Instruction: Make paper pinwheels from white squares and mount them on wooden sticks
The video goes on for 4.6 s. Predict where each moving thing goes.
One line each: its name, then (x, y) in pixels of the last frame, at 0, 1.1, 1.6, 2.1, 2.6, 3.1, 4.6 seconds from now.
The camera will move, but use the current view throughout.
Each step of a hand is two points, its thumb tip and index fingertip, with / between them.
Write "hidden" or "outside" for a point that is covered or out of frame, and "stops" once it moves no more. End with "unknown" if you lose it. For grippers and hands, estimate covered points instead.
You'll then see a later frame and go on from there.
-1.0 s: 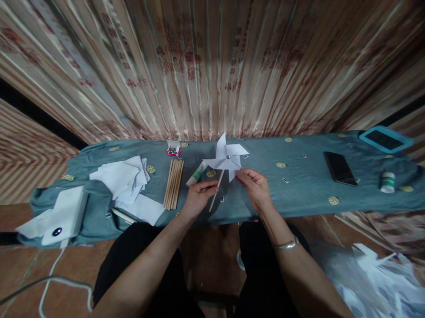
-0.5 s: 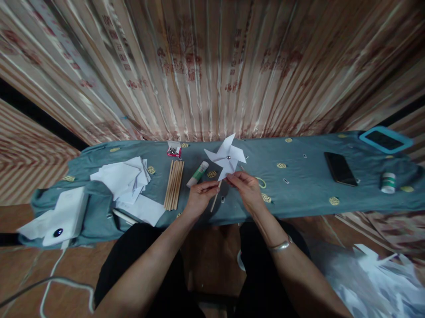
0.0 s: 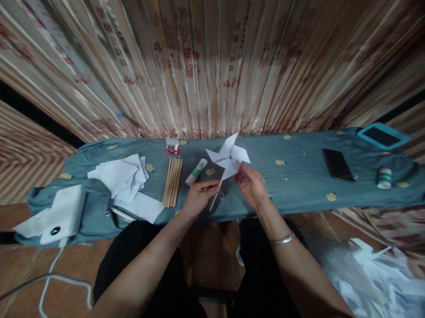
white paper pinwheel on a wooden stick: (228, 163) (235, 168) (231, 164) (225, 160) (224, 157) (221, 156) (221, 159)
right hand: (241, 164)/(237, 166) (246, 164)/(242, 163) (235, 168)/(236, 165) (240, 164)/(239, 170) (224, 173)/(225, 178) (247, 161)/(243, 172) (225, 172)/(229, 179)

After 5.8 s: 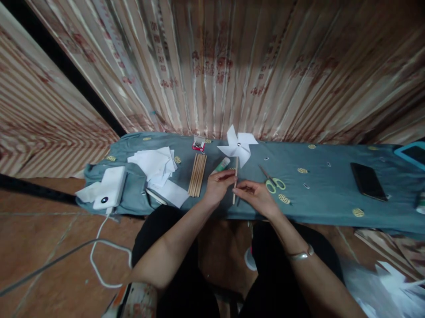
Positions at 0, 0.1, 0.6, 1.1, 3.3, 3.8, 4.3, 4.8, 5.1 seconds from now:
white paper pinwheel on a wooden stick: (238, 150) (237, 149) (243, 147) (268, 143) (319, 149) (316, 150) (313, 150) stops
left hand: (239, 178)/(237, 173) (240, 177)/(237, 173) (243, 177)/(240, 172) (246, 182)/(245, 175) (246, 190)/(246, 197) (244, 191)/(247, 190) (241, 183)/(240, 192) (188, 162)/(190, 159) (159, 169)/(158, 161)
right hand: (232, 191)/(235, 191) (230, 194)/(234, 194) (236, 190)/(238, 193) (263, 179)/(261, 182) (327, 162)/(334, 157) unknown

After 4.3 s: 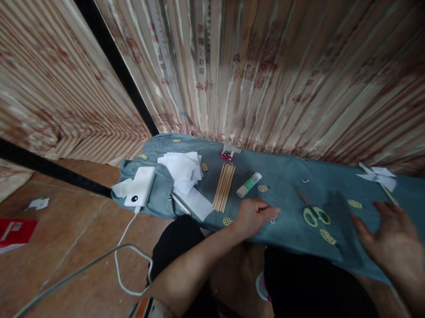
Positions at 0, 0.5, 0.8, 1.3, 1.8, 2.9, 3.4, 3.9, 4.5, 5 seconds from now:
white paper square: hidden hidden hidden hidden hidden hidden hidden (182, 167) (186, 167) (204, 170)
left hand: (280, 209)/(276, 218) (220, 175)/(223, 171) (187, 174)/(187, 166) (177, 180)/(179, 173) (177, 179)/(177, 175) (179, 180)/(175, 176) (179, 180)/(176, 175) (173, 177)/(176, 175) (178, 179)/(182, 177) (192, 179)/(195, 180)

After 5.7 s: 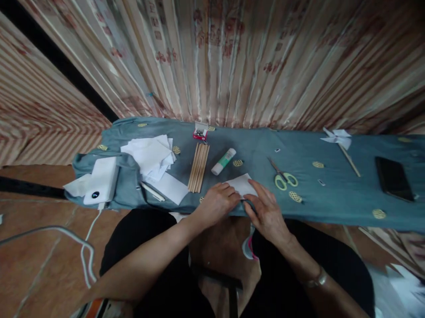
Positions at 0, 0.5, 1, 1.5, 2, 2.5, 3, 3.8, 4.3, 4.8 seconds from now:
white paper square: (241, 185) (249, 190) (251, 188) (251, 193) (250, 196) (252, 192) (252, 190) (256, 188) (251, 182) (249, 191)
left hand: (240, 202)/(236, 201) (236, 200)/(238, 199) (240, 201)/(241, 199) (234, 204)/(240, 199) (233, 203)/(240, 197) (237, 201)/(240, 201) (245, 207)/(249, 198) (250, 205)/(250, 201) (238, 195)/(241, 192) (237, 202)/(239, 203)
right hand: (247, 203)/(243, 197) (258, 207)/(253, 204) (261, 199)/(258, 198) (260, 203)/(258, 199) (262, 209)/(262, 198) (261, 209)/(258, 201) (262, 201)/(260, 202) (263, 203)/(259, 203) (262, 187)/(260, 187) (259, 194)/(258, 193)

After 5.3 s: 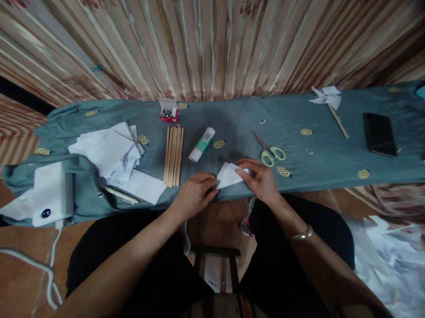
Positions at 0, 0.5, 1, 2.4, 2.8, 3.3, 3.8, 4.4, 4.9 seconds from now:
white paper square: (229, 175) (229, 175) (232, 172) (243, 156) (236, 167) (234, 176) (235, 173) (236, 174) (237, 176)
left hand: (217, 191)/(219, 186) (221, 190)/(219, 186) (219, 182)/(221, 182) (235, 188)/(235, 172) (228, 180)/(230, 178) (228, 192)/(229, 191) (227, 188)/(234, 177) (227, 181)/(233, 174) (231, 180)/(234, 176)
right hand: (236, 170)/(236, 171) (236, 169)/(235, 171) (239, 181)/(240, 170) (253, 167)/(255, 167) (250, 180)/(251, 172) (250, 185)/(249, 184) (244, 175)/(247, 177) (251, 175)/(250, 179) (253, 180)/(254, 186)

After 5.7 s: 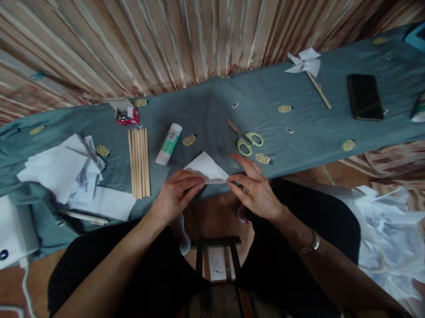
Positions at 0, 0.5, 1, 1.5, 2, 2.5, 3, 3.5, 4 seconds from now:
white paper square: (207, 169) (209, 167) (209, 165) (210, 166) (201, 163) (203, 166) (199, 170) (207, 178) (209, 183)
left hand: (203, 186)/(207, 184) (200, 168)/(201, 167) (200, 163)/(202, 163) (202, 163)/(202, 162) (221, 193)/(222, 173) (205, 199)/(200, 170) (202, 204)/(191, 174) (207, 214)/(201, 182) (203, 208)/(201, 183)
right hand: (230, 183)/(226, 185) (228, 177)/(229, 180) (226, 177)/(229, 179) (228, 178)/(222, 171) (229, 185)/(218, 175) (232, 188)/(219, 176) (235, 197)/(223, 185) (215, 182)/(219, 156) (206, 174)/(205, 156)

